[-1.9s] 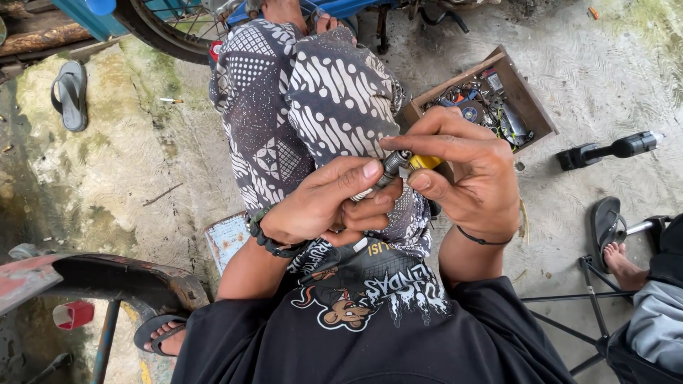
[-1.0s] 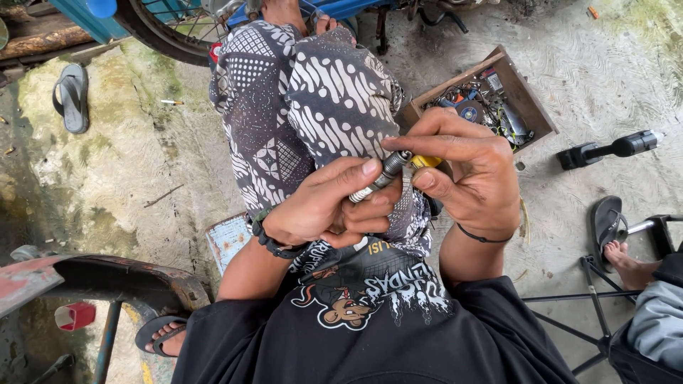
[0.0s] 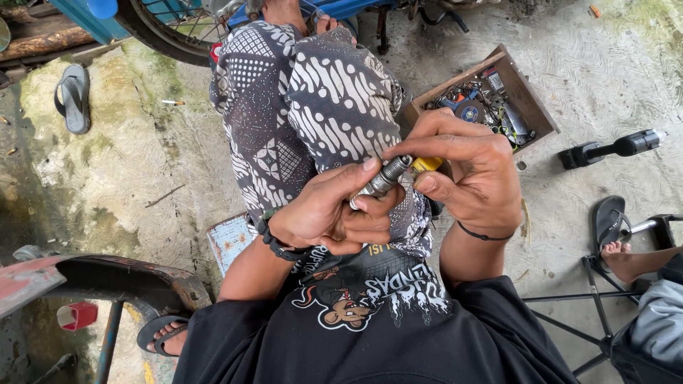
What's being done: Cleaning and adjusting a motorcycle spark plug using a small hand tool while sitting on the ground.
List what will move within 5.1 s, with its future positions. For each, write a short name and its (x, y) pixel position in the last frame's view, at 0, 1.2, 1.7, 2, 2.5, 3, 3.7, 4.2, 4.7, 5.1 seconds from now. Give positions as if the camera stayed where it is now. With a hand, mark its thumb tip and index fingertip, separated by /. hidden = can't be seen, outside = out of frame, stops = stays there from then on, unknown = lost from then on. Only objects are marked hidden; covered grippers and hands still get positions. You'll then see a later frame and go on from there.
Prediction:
spark plug: (384, 178) (389, 180) (391, 176) (390, 166) (391, 172) (392, 181) (396, 168) (342, 135) stops
yellow utility knife: (428, 164) (431, 167) (428, 163) (430, 161) (429, 163) (429, 171) (427, 164) (459, 133) (404, 135) (401, 156)
left hand: (377, 157)/(362, 205) (382, 166)/(364, 209) (380, 166)/(365, 211) (385, 178)/(390, 189) (376, 174)/(363, 213) (378, 170)/(364, 215) (385, 180)/(375, 215) (327, 133)/(341, 177) (344, 145)/(349, 176) (345, 153)/(357, 145)
right hand: (420, 183)/(389, 148) (422, 188)/(391, 152) (414, 182)/(391, 152) (411, 173)/(386, 146) (411, 181)/(383, 150) (423, 188)/(389, 157) (415, 183)/(387, 155) (450, 138)/(449, 114) (377, 133)/(393, 121) (371, 157)/(377, 136)

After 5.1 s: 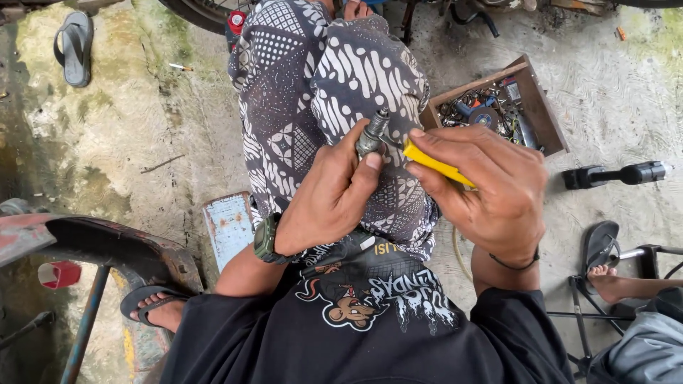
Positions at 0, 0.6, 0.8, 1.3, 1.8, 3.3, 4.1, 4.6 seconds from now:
spark plug: (372, 135) (368, 141) (360, 137) (358, 132) (363, 130) stops
yellow utility knife: (437, 164) (439, 162) (428, 155) (414, 142) (399, 132) stops
left hand: (377, 153)/(386, 144) (382, 157)/(370, 158) (376, 154)/(372, 144) (373, 144)/(357, 127) (377, 143)/(353, 123) (371, 149)/(348, 142) stops
right hand: (404, 161)/(414, 140) (410, 157)/(420, 131) (401, 155)/(407, 128) (393, 152)/(401, 126) (392, 141)/(388, 114) (380, 141)/(384, 123) stops

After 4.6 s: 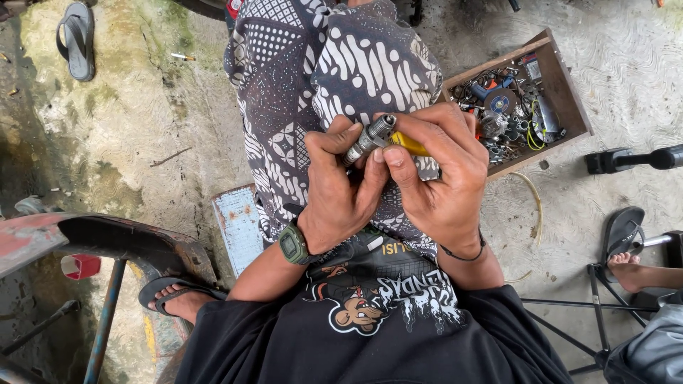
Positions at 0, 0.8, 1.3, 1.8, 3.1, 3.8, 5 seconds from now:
spark plug: (370, 139) (369, 141) (370, 143) (373, 144) (374, 152) (383, 153) (384, 156)
yellow utility knife: (410, 144) (409, 148) (411, 149) (412, 151) (413, 155) (418, 155) (422, 159)
left hand: (378, 155)/(354, 145) (369, 162)/(355, 140) (368, 159)/(362, 141) (364, 159)/(366, 146) (381, 169)/(359, 167) (365, 156)/(391, 163) (387, 174)/(365, 161)
right hand: (391, 148)/(391, 124) (392, 157)/(389, 129) (393, 158)/(390, 132) (397, 162)/(394, 132) (395, 169)/(391, 133) (399, 168)/(392, 133) (404, 173)/(388, 133)

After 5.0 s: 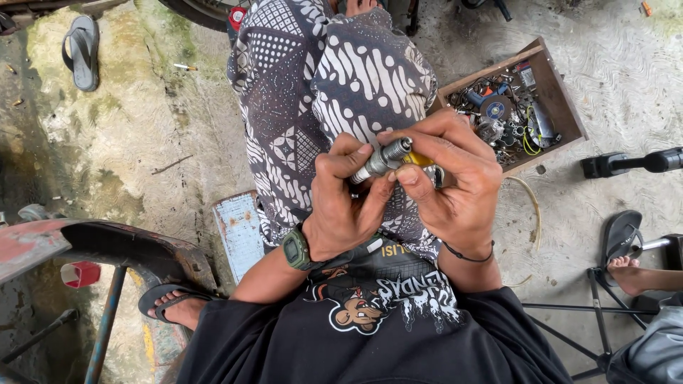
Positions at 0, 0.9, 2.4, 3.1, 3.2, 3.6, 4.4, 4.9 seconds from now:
spark plug: (383, 159) (387, 156) (390, 147) (390, 151) (392, 151) (388, 149) (390, 149) (381, 158)
left hand: (386, 176)/(365, 163) (388, 175)/(377, 157) (366, 153)/(382, 155) (391, 172)/(377, 147) (393, 169)/(372, 143) (386, 171)/(375, 144) (366, 148)/(386, 176) (371, 138)/(372, 188)
right hand: (402, 172)/(387, 136) (406, 170)/(390, 132) (405, 159)/(387, 127) (410, 164)/(391, 130) (410, 166)/(393, 128) (409, 159)/(391, 130) (402, 163)/(389, 132) (399, 165)/(389, 133)

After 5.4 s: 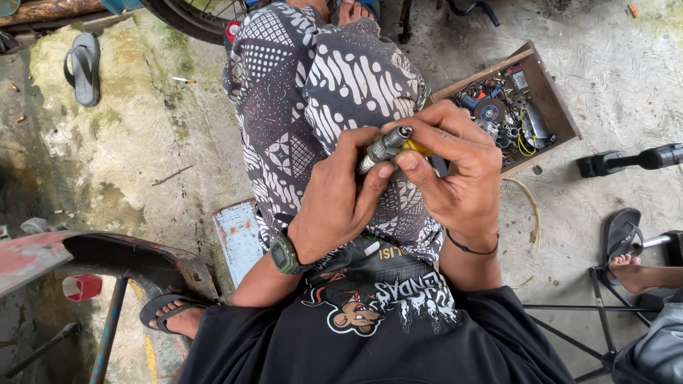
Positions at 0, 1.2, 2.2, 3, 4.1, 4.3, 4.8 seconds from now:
spark plug: (384, 148) (385, 151) (384, 157) (380, 164) (386, 150) (387, 159) (382, 169)
left hand: (385, 167)/(378, 139) (384, 173)/(382, 173) (384, 176)/(379, 176) (358, 160)/(369, 204) (400, 181)/(384, 155) (391, 180)/(381, 183) (369, 159)/(364, 201)
right hand: (403, 154)/(388, 130) (407, 158)/(389, 128) (411, 161)/(384, 132) (409, 168)/(382, 136) (415, 159)/(390, 126) (414, 166)/(387, 131) (410, 172)/(383, 141)

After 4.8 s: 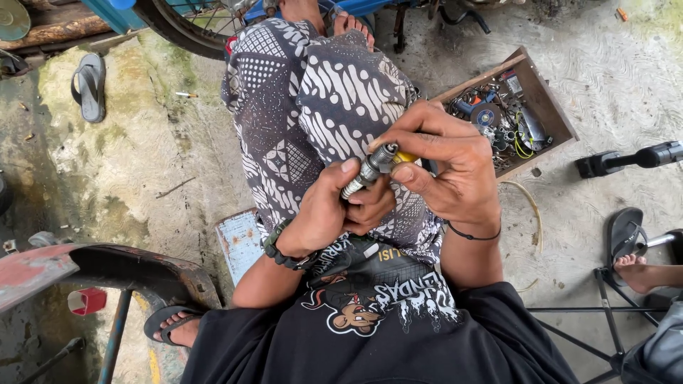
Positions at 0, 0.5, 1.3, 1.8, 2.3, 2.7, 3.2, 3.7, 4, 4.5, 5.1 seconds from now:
spark plug: (370, 170) (376, 164) (378, 161) (376, 162) (377, 161) (371, 170) (371, 147) (348, 137) (353, 139) (353, 144) (360, 150)
yellow utility knife: (407, 158) (406, 160) (409, 157) (409, 158) (408, 158) (409, 160) (417, 143) (414, 148) (405, 151) (409, 148) (403, 147)
left hand: (357, 160)/(355, 201) (365, 181)/(374, 200) (371, 175)/(369, 187) (355, 169)/(380, 195) (370, 176)/(397, 172) (359, 159)/(363, 199) (359, 154)/(386, 176) (352, 148)/(365, 150) (364, 151)/(368, 135) (369, 151)/(354, 146) (377, 157)/(347, 153)
right hand: (396, 170)/(371, 143) (395, 174)/(373, 143) (400, 170)/(377, 138) (399, 171)/(379, 138) (398, 171)/(378, 141) (402, 172)/(378, 141) (408, 155)/(387, 125) (392, 152)/(401, 127) (374, 145)/(382, 128) (379, 155)/(382, 132) (374, 157)/(385, 137)

